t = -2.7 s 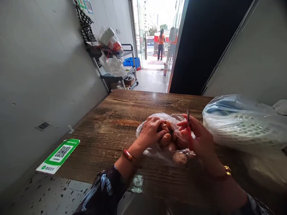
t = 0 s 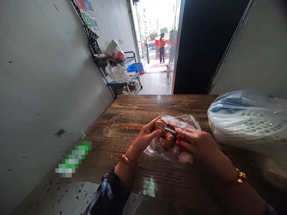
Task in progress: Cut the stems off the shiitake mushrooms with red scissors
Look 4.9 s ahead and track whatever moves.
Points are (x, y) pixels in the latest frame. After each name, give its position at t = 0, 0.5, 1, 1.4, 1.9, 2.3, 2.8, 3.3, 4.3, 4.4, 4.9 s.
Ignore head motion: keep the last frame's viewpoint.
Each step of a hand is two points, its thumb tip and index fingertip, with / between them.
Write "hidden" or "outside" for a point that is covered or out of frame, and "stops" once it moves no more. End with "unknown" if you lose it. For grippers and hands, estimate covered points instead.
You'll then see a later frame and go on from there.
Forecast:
red-handled scissors: (176, 134) (178, 133) (176, 136) (174, 138) (179, 131) (178, 132) (177, 134) (176, 136) (179, 126) (177, 127) (178, 124)
brown shiitake mushroom: (160, 125) (155, 123) (159, 125) (160, 126) (156, 123) (157, 126) (161, 126) (162, 128) (167, 133) stops
left hand: (163, 131)/(162, 117) (159, 129)/(157, 114) (167, 135)/(160, 117) (167, 134)/(160, 118) (158, 127)/(157, 117) (152, 121)/(160, 120) (158, 128)/(163, 120) (160, 129)/(167, 124) (175, 145)/(169, 125) (174, 145)/(170, 125) (173, 146)/(172, 126)
right hand: (181, 139)/(175, 130) (180, 141)/(175, 131) (179, 143)/(173, 135) (175, 145)/(170, 136) (182, 139)/(176, 128) (183, 138)/(174, 127) (182, 140)/(174, 132) (183, 142)/(175, 134) (170, 133)/(176, 119) (169, 132)/(174, 119) (171, 129)/(174, 119)

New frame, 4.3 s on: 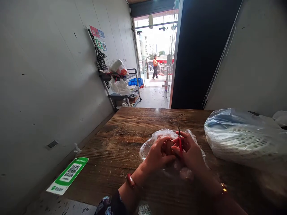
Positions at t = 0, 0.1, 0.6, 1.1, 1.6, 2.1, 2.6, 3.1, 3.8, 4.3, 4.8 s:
red-handled scissors: (180, 140) (178, 141) (179, 138) (181, 136) (183, 137) (184, 137) (183, 142) (177, 148) (178, 148) (176, 146) (179, 138)
brown shiitake mushroom: (169, 146) (168, 146) (169, 147) (170, 148) (172, 146) (171, 144) (164, 140) (161, 140) (163, 142) (158, 139) (158, 137)
left hand: (176, 159)/(171, 139) (176, 160)/(172, 139) (175, 160)/(173, 140) (173, 159)/(174, 140) (175, 157)/(175, 139) (174, 151)/(174, 138) (162, 138)/(162, 131) (159, 137)/(160, 133) (162, 142)/(164, 134) (157, 137)/(159, 132) (158, 138)/(157, 131)
right hand: (172, 147)/(176, 133) (171, 146)/(175, 133) (173, 143)/(174, 133) (174, 142)/(176, 134) (176, 142)/(178, 134) (176, 143)/(179, 135) (178, 146)/(178, 135) (181, 154)/(175, 145) (182, 152)/(173, 141) (180, 150)/(174, 142) (175, 143)/(176, 134)

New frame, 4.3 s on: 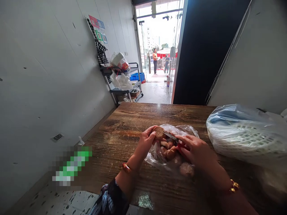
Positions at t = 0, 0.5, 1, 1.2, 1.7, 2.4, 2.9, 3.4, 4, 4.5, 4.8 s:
red-handled scissors: (177, 140) (180, 133) (186, 134) (186, 133) (173, 144) (172, 146) (185, 136) (188, 132) (182, 133) (175, 138) (183, 134)
brown shiitake mushroom: (158, 133) (159, 131) (158, 130) (158, 130) (158, 133) (161, 132) (165, 132) hidden hidden hidden hidden
brown shiitake mushroom: hidden hidden hidden hidden hidden hidden (175, 143) (178, 138) (172, 138) (169, 137) (166, 134)
left hand: (158, 131)/(160, 127) (159, 133)/(157, 125) (158, 134)/(157, 124) (158, 132)/(158, 125) (159, 134)/(158, 126) (163, 136)/(161, 123) (165, 136)/(165, 128) (173, 148)/(182, 138) (171, 141)/(171, 135) (172, 142)/(172, 130) (166, 136)/(167, 127)
right hand: (181, 144)/(175, 136) (175, 137)/(177, 128) (181, 136)/(183, 128) (180, 136)/(182, 129) (172, 148)/(167, 137) (176, 154)/(168, 144) (180, 145)/(179, 132) (182, 140)/(183, 128) (177, 140)/(179, 130) (174, 144)/(173, 135) (180, 140)/(179, 129)

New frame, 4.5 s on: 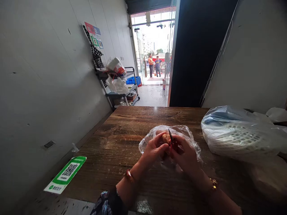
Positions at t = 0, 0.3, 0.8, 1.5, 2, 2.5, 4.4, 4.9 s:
red-handled scissors: (172, 141) (179, 136) (174, 141) (174, 143) (174, 145) stops
brown shiitake mushroom: (166, 140) (163, 137) (156, 132) (159, 133) (160, 134) (159, 134) (160, 139) (160, 138)
left hand: (169, 145)/(169, 133) (163, 139)/(163, 130) (157, 135)/(157, 126) (162, 139)/(159, 127) (161, 138)/(159, 128) (164, 142)/(160, 128) (156, 133)/(163, 136) (157, 133)/(164, 135)
right hand: (171, 147)/(169, 138) (176, 143)/(176, 132) (177, 147)/(172, 137) (178, 149)/(172, 140) (177, 150)/(171, 142) (176, 153)/(171, 145) (180, 151)/(172, 143) (180, 152)/(172, 144)

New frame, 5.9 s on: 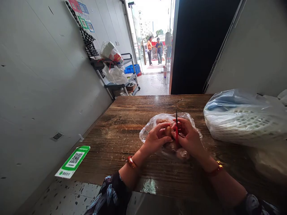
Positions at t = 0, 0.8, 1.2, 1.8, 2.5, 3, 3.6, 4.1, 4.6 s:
red-handled scissors: (177, 127) (178, 127) (178, 128) (175, 132) (177, 134) (183, 125) (181, 127) (192, 121) (207, 114)
brown shiitake mushroom: (169, 131) (168, 129) (156, 128) (157, 128) (161, 128) (157, 126) (154, 124) (162, 127) hidden
left hand: (173, 139)/(171, 125) (167, 133)/(170, 124) (154, 121)/(159, 122) (156, 124)/(158, 123) (159, 126)/(163, 122) (162, 130)/(166, 122) (152, 125)/(153, 121) (159, 126)/(161, 123) (176, 129)/(181, 125)
right hand: (172, 132)/(174, 121) (173, 133)/(175, 122) (180, 133)/(174, 123) (181, 137)/(173, 130) (182, 137)/(174, 131) (184, 130)/(181, 121) (181, 130)/(179, 118) (191, 123)/(191, 116) (199, 117)/(204, 109)

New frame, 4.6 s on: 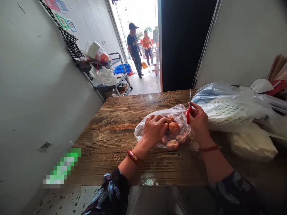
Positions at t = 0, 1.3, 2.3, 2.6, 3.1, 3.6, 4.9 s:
red-handled scissors: (190, 108) (189, 109) (195, 116) (195, 133) (185, 142) (183, 139) (186, 139)
brown shiitake mushroom: hidden hidden (163, 122) (160, 125) (165, 128) (166, 126) (166, 125)
left hand: (163, 125)/(168, 120) (179, 140)/(184, 129) (159, 120)/(163, 112) (158, 123)/(161, 116) (164, 129)/(168, 119) (166, 129)/(168, 117) (165, 130)/(166, 118)
right hand: (183, 111)/(188, 104) (183, 112)/(188, 104) (191, 119)/(196, 111) (191, 140)/(194, 128) (186, 149)/(183, 137) (184, 144)/(181, 134) (187, 145)/(184, 136)

